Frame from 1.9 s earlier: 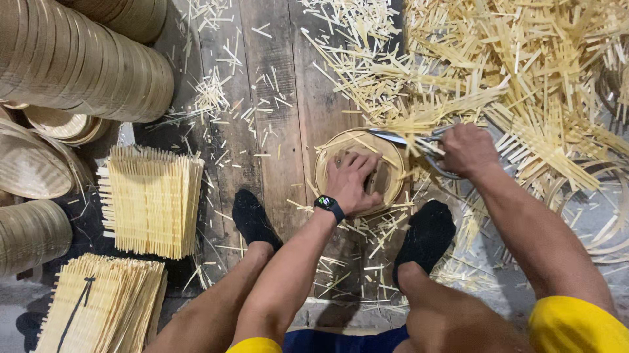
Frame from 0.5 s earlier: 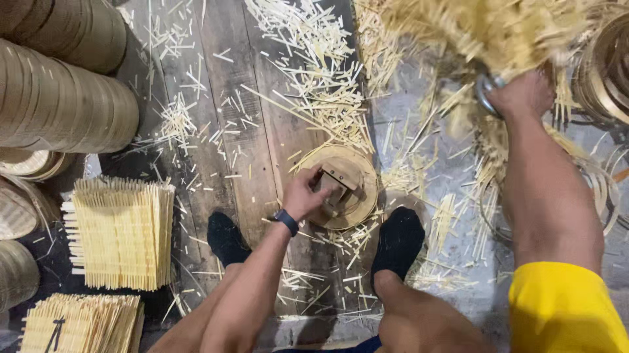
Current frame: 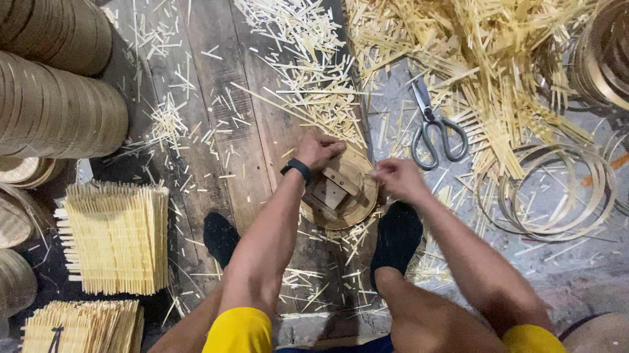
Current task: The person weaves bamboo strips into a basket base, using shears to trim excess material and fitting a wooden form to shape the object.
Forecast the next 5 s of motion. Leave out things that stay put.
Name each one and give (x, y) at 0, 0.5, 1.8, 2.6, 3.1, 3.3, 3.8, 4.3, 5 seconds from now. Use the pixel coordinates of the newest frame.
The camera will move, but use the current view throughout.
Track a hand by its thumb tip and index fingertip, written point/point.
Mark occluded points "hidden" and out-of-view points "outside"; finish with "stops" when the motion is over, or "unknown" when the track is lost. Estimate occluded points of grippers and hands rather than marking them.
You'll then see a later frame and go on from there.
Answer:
round wooden form with handle: (340, 186) (338, 194) (330, 194) (321, 194) (337, 190) (338, 187) (387, 201) (386, 196) (297, 187)
round woven bamboo tray: (338, 188) (336, 195) (335, 188) (322, 185) (333, 169) (335, 167) (293, 185) (249, 96) hidden
left hand: (341, 147)/(337, 144) (322, 146)/(321, 141) (309, 214)/(309, 217) (308, 218)/(297, 212) (309, 189)/(310, 171) (308, 181)/(310, 165) (242, 179)/(255, 183) (220, 145)/(245, 147) (222, 194)/(210, 185)
right hand: (372, 175)/(379, 169) (370, 182)/(378, 181) (379, 189)/(379, 192) (349, 209)/(381, 162) (346, 184)/(337, 173) (350, 181)/(339, 172) (435, 187)/(401, 168) (431, 187)/(413, 171) (357, 190)/(354, 187)

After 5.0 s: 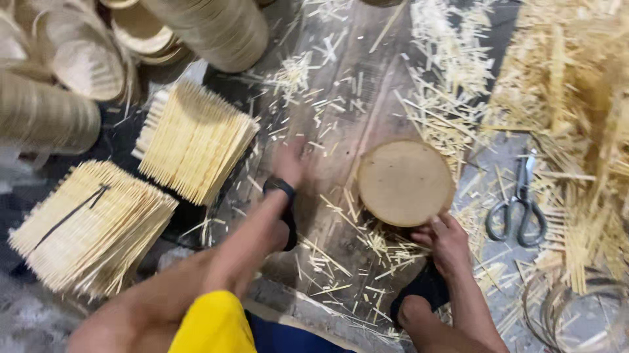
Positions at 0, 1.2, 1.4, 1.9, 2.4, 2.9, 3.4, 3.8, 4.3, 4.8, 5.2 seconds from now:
woven bamboo mat: (194, 142) (256, 120) (371, 149) (423, 187) stops
woven bamboo mat: hidden hidden (266, 123) (281, 125) stops
thin bamboo hoop: hidden hidden hidden hidden hidden outside (571, 284) (475, 221) (423, 193) (416, 186) (418, 190)
left hand: (309, 155)/(302, 143) (253, 128)/(248, 130) (361, 201)/(366, 196) (377, 179)/(352, 152) (373, 176)/(367, 167) (347, 162)/(327, 149) (439, 159)/(441, 161) (415, 153)/(421, 168) (367, 151)/(375, 153) (370, 175)/(366, 165) (373, 176)/(370, 169)
right hand: (434, 217)/(427, 214) (452, 237)/(442, 234) (479, 232)/(453, 228) (456, 199)/(467, 193) (460, 191)/(486, 187) (583, 324)/(599, 332) (577, 311)/(563, 295) (614, 214)/(568, 221) (492, 199)/(490, 201) (467, 200)/(474, 194) (467, 202)/(475, 197)

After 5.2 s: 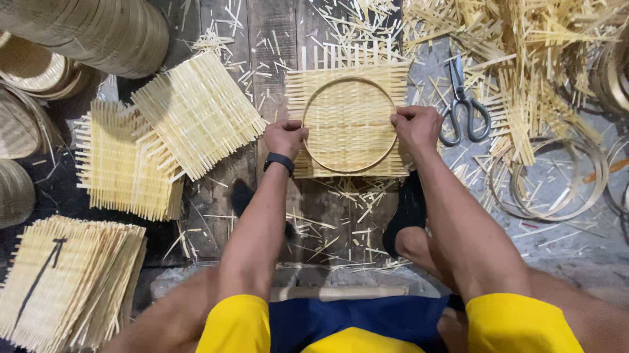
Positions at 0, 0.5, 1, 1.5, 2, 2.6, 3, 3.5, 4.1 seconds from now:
large metal shears: (461, 101) (461, 101) (461, 101) (461, 101) (461, 101) (461, 101) (461, 101) (452, 101) (453, 128)
round wooden form with handle: hidden hidden hidden hidden hidden hidden hidden (349, 117) (357, 106)
woven bamboo mat: (348, 120) (348, 120) (348, 120) (359, 108) (355, 103) (347, 114) (340, 120) (351, 120) (358, 106)
thin bamboo hoop: (350, 125) (350, 131) (350, 131) (360, 113) (356, 111) (347, 117) (339, 120) (349, 120) (358, 107)
left hand: (305, 128)/(299, 123) (306, 133)/(301, 128) (306, 133)/(302, 129) (350, 67)/(350, 62) (348, 66)/(349, 62) (343, 64)/(338, 76) (340, 79)/(336, 79) (326, 159)/(336, 151) (378, 132)/(353, 75)
right hand: (394, 117)/(400, 109) (396, 121)/(401, 115) (397, 123)/(401, 118) (333, 165)/(329, 127) (333, 161)/(327, 125) (359, 63)/(360, 76) (439, 78)/(433, 57) (446, 136)/(466, 123) (441, 144)/(455, 148)

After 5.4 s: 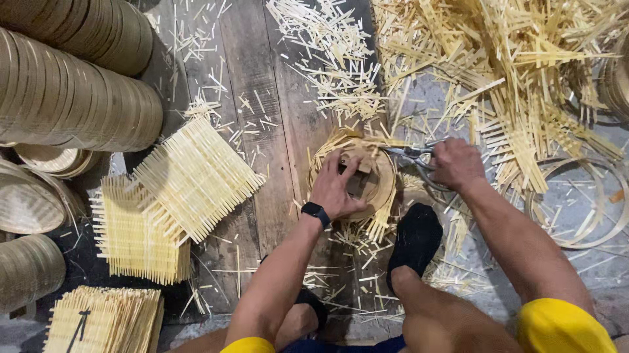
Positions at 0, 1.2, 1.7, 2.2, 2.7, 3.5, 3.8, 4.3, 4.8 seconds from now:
large metal shears: (418, 156) (396, 151) (406, 152) (403, 151) (384, 151) (389, 151) (398, 153) (454, 124) (485, 199)
round wooden form with handle: (356, 178) (350, 181) (347, 183) (346, 182) (344, 186) (347, 179) stops
left hand: (363, 200)/(358, 155) (372, 191)/(348, 162) (368, 200)/(353, 160) (370, 200)/(352, 158) (356, 216)/(365, 170) (367, 196)/(356, 167) (360, 208)/(358, 173) (363, 198)/(359, 170) (355, 181)/(325, 155)
right hand: (429, 160)/(441, 156) (422, 153)/(434, 155) (432, 157)/(435, 151) (430, 151)/(433, 149) (410, 155)/(418, 150) (412, 154)/(423, 141) (415, 159)/(429, 144) (446, 142)/(467, 138) (468, 206)/(473, 210)

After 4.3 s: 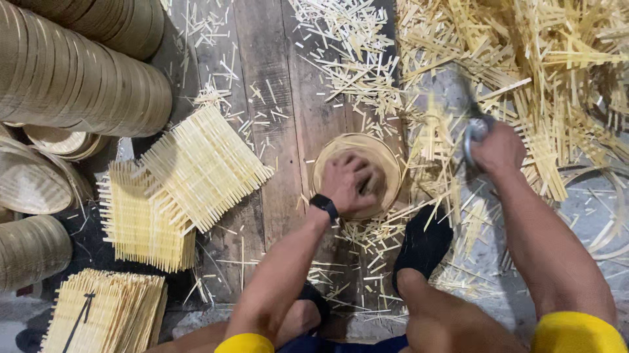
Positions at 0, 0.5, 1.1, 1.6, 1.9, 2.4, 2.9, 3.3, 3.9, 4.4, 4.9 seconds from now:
large metal shears: (473, 120) (501, 200) (495, 131) stops
round wooden form with handle: (358, 176) (354, 174) (366, 175) (364, 177) (360, 182) (364, 170) (364, 164) (383, 176) (369, 176) (369, 188) (447, 184)
woven bamboo mat: (358, 176) (355, 174) (368, 173) (365, 175) (360, 182) (363, 171) (364, 166) (378, 169) (360, 169) (337, 174) (288, 74)
thin bamboo hoop: (358, 176) (355, 174) (368, 172) (365, 175) (360, 182) (363, 171) (364, 166) (378, 169) (360, 169) (337, 174) (288, 74)
left hand: (374, 194)/(370, 165) (366, 176)/(336, 148) (378, 138)/(372, 129) (344, 125)/(345, 127) (325, 169)/(320, 169) (336, 196)/(341, 194) (333, 190)/(334, 198) (375, 179)/(366, 156) (349, 166)/(351, 156) (315, 155)/(321, 150) (275, 133)/(274, 133)
right hand: (463, 138)/(486, 135) (482, 206)/(487, 210) (401, 173)/(409, 167) (403, 175)/(418, 175) (399, 187)/(406, 190) (395, 198)/(394, 203) (396, 191)/(400, 195) (370, 197)/(393, 165) (364, 193)/(388, 170) (378, 201)/(403, 178) (461, 196)/(468, 178)

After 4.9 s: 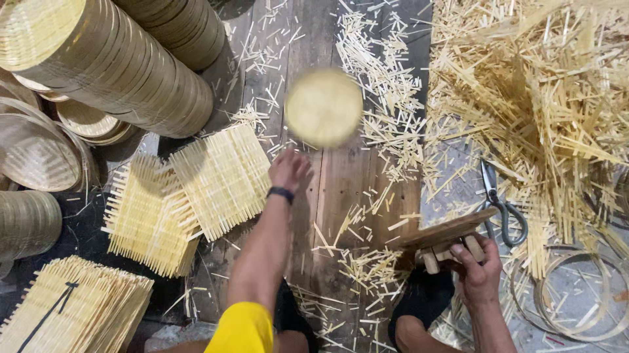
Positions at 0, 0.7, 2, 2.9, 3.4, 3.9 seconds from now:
round wooden form with handle: (447, 235) (371, 224) hidden hidden hidden hidden
woven bamboo mat: (323, 108) outside stops
woven bamboo mat: (224, 181) (224, 181) (360, 206) (369, 214) stops
thin bamboo hoop: (323, 108) outside stops
thin bamboo hoop: hidden hidden (577, 295) (577, 295) (567, 303) (459, 261)
left hand: (297, 155)/(295, 155) (291, 198)/(289, 184) (313, 220)/(303, 197) (331, 220)/(323, 210) (307, 189)/(291, 176) (421, 219)/(424, 203)
right hand: (458, 248)/(466, 234) (399, 228)/(398, 217) (404, 216)/(414, 209) (500, 243)/(515, 245) (561, 314)/(566, 317) (467, 289)/(475, 287)

